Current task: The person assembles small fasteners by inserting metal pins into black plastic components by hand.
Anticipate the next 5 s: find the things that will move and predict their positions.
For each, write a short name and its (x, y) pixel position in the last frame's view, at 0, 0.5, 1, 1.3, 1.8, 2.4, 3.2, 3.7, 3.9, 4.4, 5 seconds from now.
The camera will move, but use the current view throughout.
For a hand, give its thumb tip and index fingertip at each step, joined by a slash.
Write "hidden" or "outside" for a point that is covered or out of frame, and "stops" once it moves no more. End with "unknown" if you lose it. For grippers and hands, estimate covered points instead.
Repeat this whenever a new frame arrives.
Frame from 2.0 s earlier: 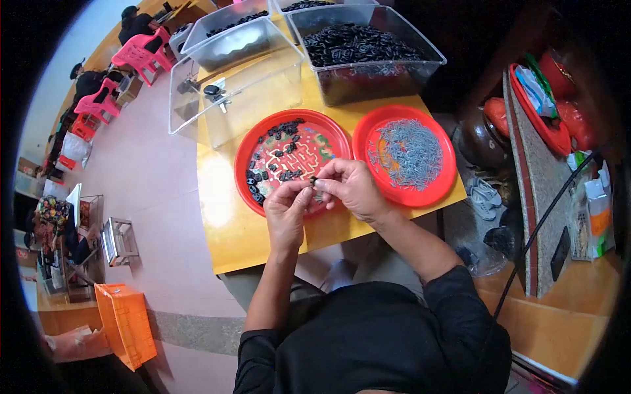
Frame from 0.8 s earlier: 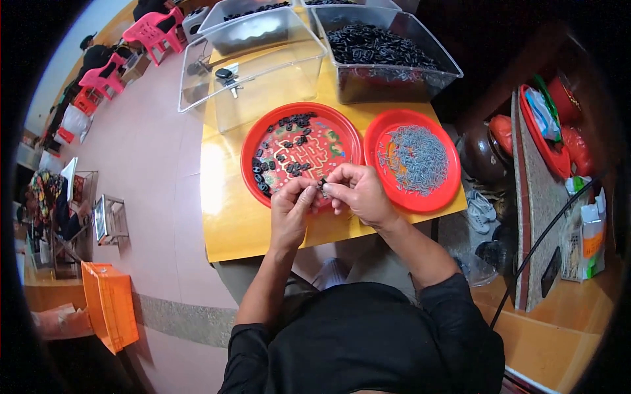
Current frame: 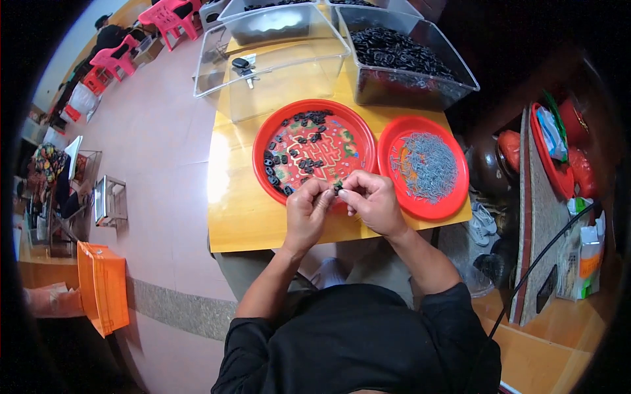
small black plastic insert: (337, 187) (340, 185) (341, 191) (347, 189) (363, 183) (355, 178) (336, 183) (332, 191) (330, 193) (328, 198) (329, 199)
oval black plastic housing: hidden hidden hidden hidden hidden (309, 174) (328, 195) (330, 203) stops
left hand: (332, 191)/(331, 194) (334, 191)/(338, 193) (336, 194)/(336, 193) (340, 193)/(339, 195) (272, 163)/(267, 160) (303, 168)/(304, 166) (322, 197)/(322, 188) (323, 205)/(314, 188) stops
right hand: (342, 192)/(344, 194) (345, 191)/(346, 194) (345, 193)/(347, 196) (347, 193)/(352, 197) (364, 187)/(366, 189) (359, 181)/(359, 181) (343, 185)/(340, 180) (340, 192)/(335, 185) (339, 196)/(336, 190) (339, 200)/(334, 194) (338, 199)/(330, 193)

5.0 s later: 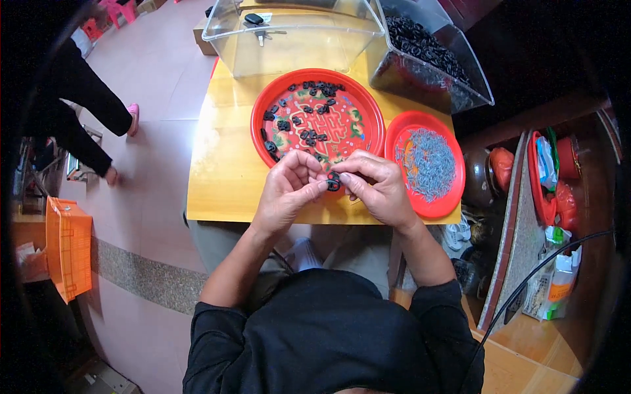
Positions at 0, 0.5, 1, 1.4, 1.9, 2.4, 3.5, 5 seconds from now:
small black plastic insert: (333, 177) (333, 180) (333, 183) (332, 183) (333, 183) (332, 187) (338, 192) hidden
right hand: (343, 179)/(336, 171) (345, 177)/(336, 173) (345, 180)/(336, 178) (342, 184)/(334, 173) (333, 203)/(333, 175) (333, 201)/(332, 178) (339, 199)/(337, 179) (315, 139)/(318, 137)

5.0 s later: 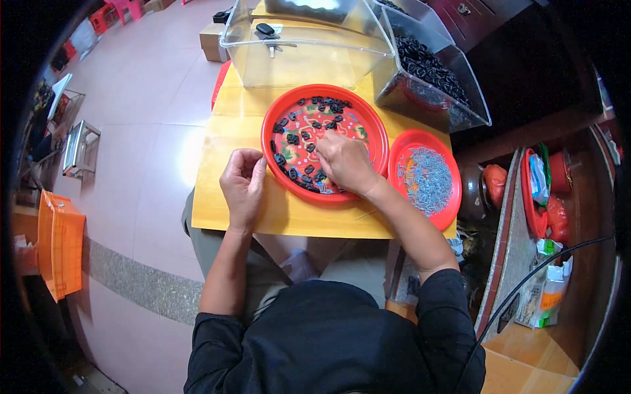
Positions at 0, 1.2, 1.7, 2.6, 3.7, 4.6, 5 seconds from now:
small black plastic insert: hidden (357, 175) (354, 175) (342, 181) stops
left hand: (262, 159)/(261, 159) (323, 180)/(326, 172) (322, 171)/(324, 165) (333, 176)/(330, 187) (337, 177)/(328, 181) (334, 181)/(331, 185) (334, 183)/(329, 186)
right hand: (322, 154)/(325, 152) (364, 176)/(359, 170) (360, 177)/(355, 171) (349, 184)/(345, 179) (350, 182)/(347, 178) (348, 186)/(345, 184) (347, 185)/(345, 189)

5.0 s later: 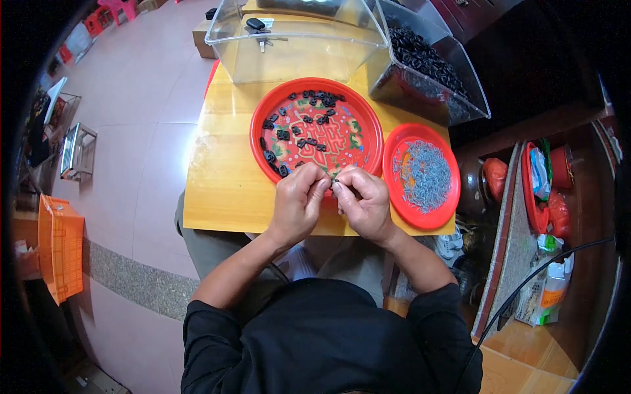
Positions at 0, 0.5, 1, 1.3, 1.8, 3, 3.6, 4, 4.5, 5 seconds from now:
small black plastic insert: (333, 181) (337, 178) (332, 184) (337, 185) (360, 179) (355, 177) (350, 175) (348, 178) stops
left hand: (325, 181)/(320, 184) (322, 176)/(325, 183) (326, 184)/(324, 189) (330, 185)/(327, 188) (275, 160)/(270, 157) (312, 157)/(308, 152) (330, 178)/(335, 163) (331, 181)/(336, 166) stops
right hand: (339, 182)/(336, 187) (343, 181)/(339, 188) (339, 183)/(336, 190) (341, 184)/(341, 192) (362, 177)/(361, 180) (358, 177)/(357, 179) (355, 173)/(353, 172) stops

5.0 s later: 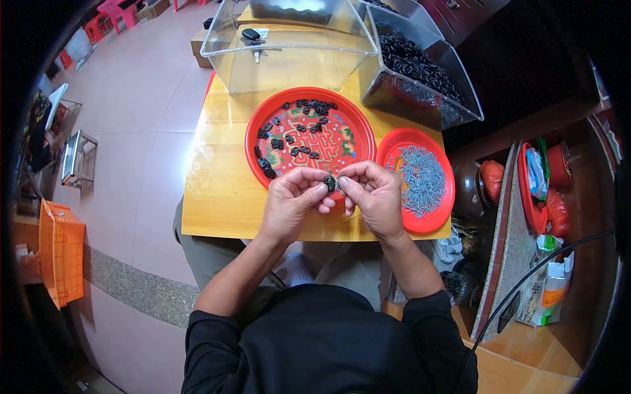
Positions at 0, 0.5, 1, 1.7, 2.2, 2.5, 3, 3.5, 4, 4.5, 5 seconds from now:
small black plastic insert: (336, 182) (334, 182) (330, 184) (329, 193) (328, 205) (331, 207) (329, 201) hidden hidden hidden hidden
oval black plastic housing: (329, 183) (328, 181) (328, 183) (328, 194) (328, 206) (331, 207) (329, 202) hidden hidden hidden hidden
small black plastic insert: hidden hidden hidden hidden hidden hidden hidden (315, 155) (313, 155) (330, 154) (349, 154)
left hand: (323, 186)/(327, 176) (325, 188)/(328, 175) (325, 189)/(328, 175) (321, 192)/(315, 174) (321, 204)/(312, 181) (323, 205)/(315, 186) (323, 199)/(316, 185) (256, 168)/(255, 162) (262, 170)/(261, 166) (321, 177)/(319, 173) (321, 168)/(321, 163)
right hand: (342, 179)/(341, 177) (343, 179)/(344, 176) (338, 181)/(339, 179) (335, 201)/(327, 179) (330, 214)/(319, 195) (330, 216)/(322, 198) (329, 208)/(324, 194) (447, 66)/(454, 55) (321, 155)/(323, 147) (324, 151)/(327, 147) (348, 156)/(351, 150)

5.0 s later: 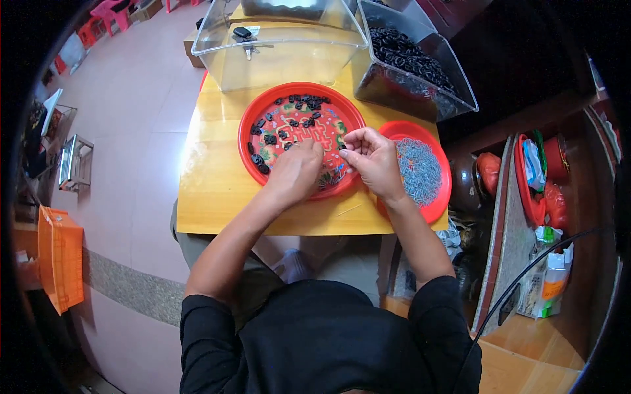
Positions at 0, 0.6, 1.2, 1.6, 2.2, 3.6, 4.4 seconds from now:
small black plastic insert: (342, 147) (328, 165) (331, 167) (327, 172) (335, 175) (338, 173) (323, 166)
left hand: (315, 163)/(315, 157) (318, 163)/(319, 165) (322, 168)/(322, 172) (324, 173)/(321, 176) (286, 163)/(294, 164) (304, 171)/(306, 164) (307, 170)/(308, 161)
right hand: (341, 150)/(344, 144) (331, 169)/(328, 162) (334, 173)/(333, 164) (334, 177)/(330, 170) (339, 179)/(337, 172) (341, 172)/(339, 168) (327, 166)/(323, 160)

